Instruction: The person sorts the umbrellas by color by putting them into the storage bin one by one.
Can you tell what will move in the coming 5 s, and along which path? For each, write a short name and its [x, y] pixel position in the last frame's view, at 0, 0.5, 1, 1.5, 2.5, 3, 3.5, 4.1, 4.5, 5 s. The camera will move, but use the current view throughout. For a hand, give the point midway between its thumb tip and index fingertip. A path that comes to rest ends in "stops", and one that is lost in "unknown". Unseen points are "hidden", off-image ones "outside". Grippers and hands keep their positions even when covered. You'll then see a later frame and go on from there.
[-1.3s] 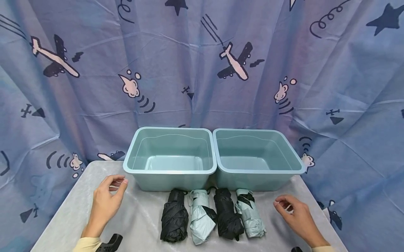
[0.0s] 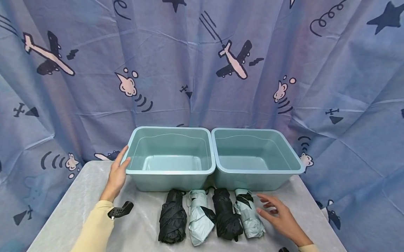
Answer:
light blue folded umbrella: [249, 213] [249, 213] [247, 215] [247, 214] [206, 170] [167, 148] [152, 152] [146, 155] [144, 156] [142, 158]
right hand: [262, 199] [253, 207] [245, 209] [246, 209] [209, 165] [171, 143] [155, 147] [148, 153] [146, 156] [145, 158]

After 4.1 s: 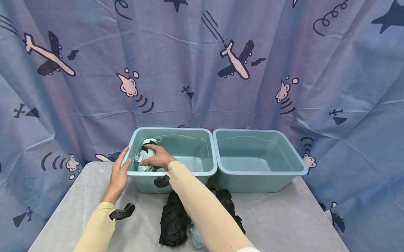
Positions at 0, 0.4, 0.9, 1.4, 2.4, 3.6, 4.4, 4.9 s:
light blue folded umbrella: [147, 156] [145, 157] [143, 159] [143, 163] [161, 164] stops
black folded umbrella: [230, 209] [230, 209] [230, 209] [230, 209] [230, 209] [229, 216] [236, 216] [248, 180]
right hand: [149, 154] [147, 157] [146, 159] [145, 157] [160, 149] [232, 207] [237, 206] [251, 172]

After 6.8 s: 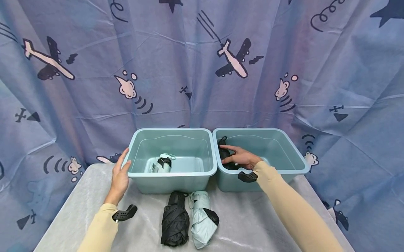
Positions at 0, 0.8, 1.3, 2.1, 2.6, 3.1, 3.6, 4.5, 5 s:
right hand: [227, 153] [226, 153] [227, 156] [231, 152] [236, 154] [227, 192] [204, 208] [200, 209] [200, 208]

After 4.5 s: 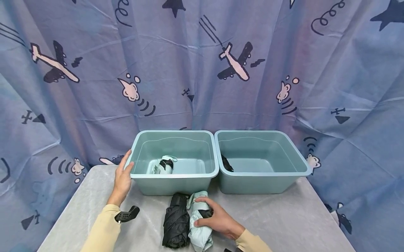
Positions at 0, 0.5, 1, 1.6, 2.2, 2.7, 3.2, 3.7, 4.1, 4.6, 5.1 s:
light blue folded umbrella: [201, 221] [202, 219] [183, 175] [174, 155] [170, 159] [171, 160] [175, 161] [175, 161] [173, 164] [171, 164] [165, 165]
right hand: [201, 210] [202, 210] [184, 164] [176, 148] [173, 153] [173, 155] [178, 158] [178, 160] [179, 165] [175, 164] [169, 166]

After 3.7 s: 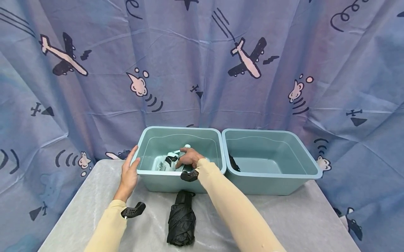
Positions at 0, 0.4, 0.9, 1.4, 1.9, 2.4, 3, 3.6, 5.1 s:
light blue folded umbrella: [181, 159] [179, 162] [177, 162] [171, 162] stops
right hand: [184, 158] [185, 163] [181, 161] [175, 163] [175, 163] [171, 163] [177, 155] [197, 183] [179, 212]

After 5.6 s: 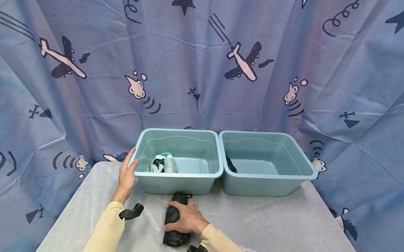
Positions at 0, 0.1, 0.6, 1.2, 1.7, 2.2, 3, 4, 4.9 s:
black folded umbrella: [177, 220] [177, 220] [180, 218] [189, 215] [207, 198] [225, 181] [250, 152] [249, 153] [245, 160]
right hand: [173, 215] [174, 215] [178, 213] [186, 210] [205, 194] [224, 177] [253, 143] [251, 144] [244, 159]

